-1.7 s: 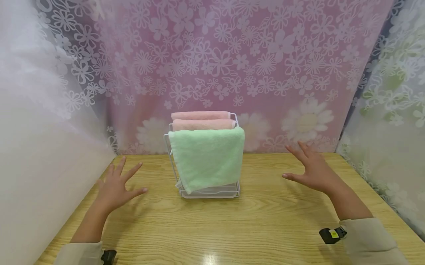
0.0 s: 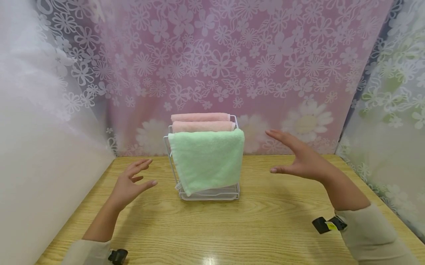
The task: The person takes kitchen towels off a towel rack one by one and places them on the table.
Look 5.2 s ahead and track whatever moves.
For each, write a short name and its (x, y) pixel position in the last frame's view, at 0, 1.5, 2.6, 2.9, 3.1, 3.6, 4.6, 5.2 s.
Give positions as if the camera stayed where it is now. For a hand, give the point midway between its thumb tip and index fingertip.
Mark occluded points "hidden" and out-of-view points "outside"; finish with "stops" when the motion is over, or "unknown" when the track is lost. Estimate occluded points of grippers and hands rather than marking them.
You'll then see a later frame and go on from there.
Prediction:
left hand: (160, 170) (175, 163) (176, 159) (176, 159) (176, 159) (176, 159) (174, 140) (173, 141)
right hand: (272, 152) (243, 139) (235, 137) (232, 136) (229, 135) (216, 136) (212, 139) (212, 139)

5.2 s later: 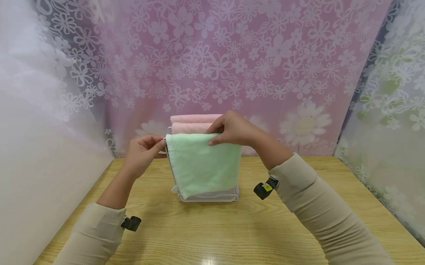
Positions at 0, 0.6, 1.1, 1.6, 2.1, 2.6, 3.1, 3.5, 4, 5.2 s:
light green towel: (204, 162) (205, 161) (206, 159) (207, 156) (208, 156) (210, 154) (213, 155) (216, 156) (218, 158) (223, 160)
right hand: (211, 140) (212, 137) (214, 133) (217, 130) (218, 130) (221, 130) (226, 132) (228, 133) (233, 137) (242, 144)

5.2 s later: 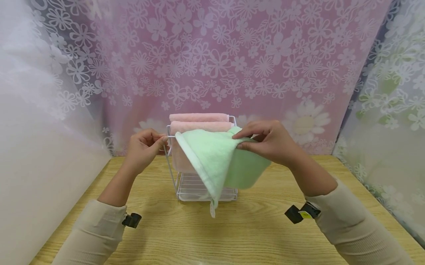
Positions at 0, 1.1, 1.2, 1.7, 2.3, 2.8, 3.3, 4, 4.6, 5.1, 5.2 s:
light green towel: (222, 160) (231, 164) (232, 164) (253, 177) (263, 184) (275, 189) (279, 197) (276, 191) (273, 182) (269, 174) (268, 174)
right hand: (241, 144) (253, 150) (255, 150) (265, 152) (275, 157) (286, 165) (288, 173) (282, 164) (277, 155) (273, 150) (273, 151)

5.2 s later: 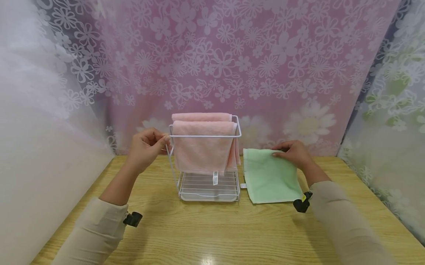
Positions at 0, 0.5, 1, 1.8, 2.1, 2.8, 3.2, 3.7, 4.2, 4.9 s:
right hand: (276, 152) (276, 152) (281, 150) (276, 149) (274, 149) (272, 150) (271, 151) (269, 152) (266, 149) (255, 136)

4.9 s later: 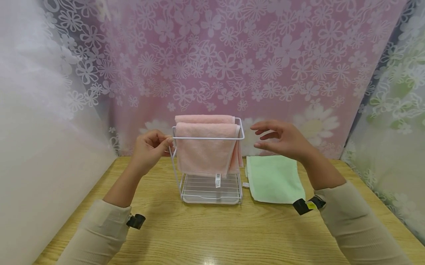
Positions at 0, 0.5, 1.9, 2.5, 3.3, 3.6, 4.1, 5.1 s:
pink towel: (207, 149) (207, 149) (207, 149) (206, 148) (207, 147) (207, 144) (207, 140) (210, 135)
right hand: (258, 138) (249, 130) (220, 127) (212, 129) (213, 127) (214, 122) (215, 117) (219, 111)

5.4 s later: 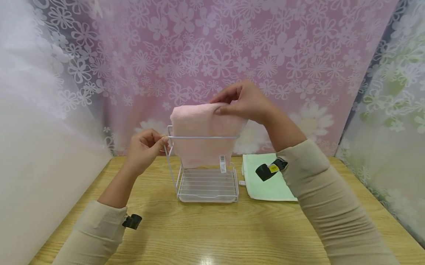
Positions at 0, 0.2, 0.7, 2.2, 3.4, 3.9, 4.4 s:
pink towel: (208, 132) (209, 132) (213, 129) (237, 121) (262, 119) (281, 125) (292, 147)
right hand: (216, 108) (218, 108) (224, 106) (266, 106) (300, 95) (312, 96) (306, 115)

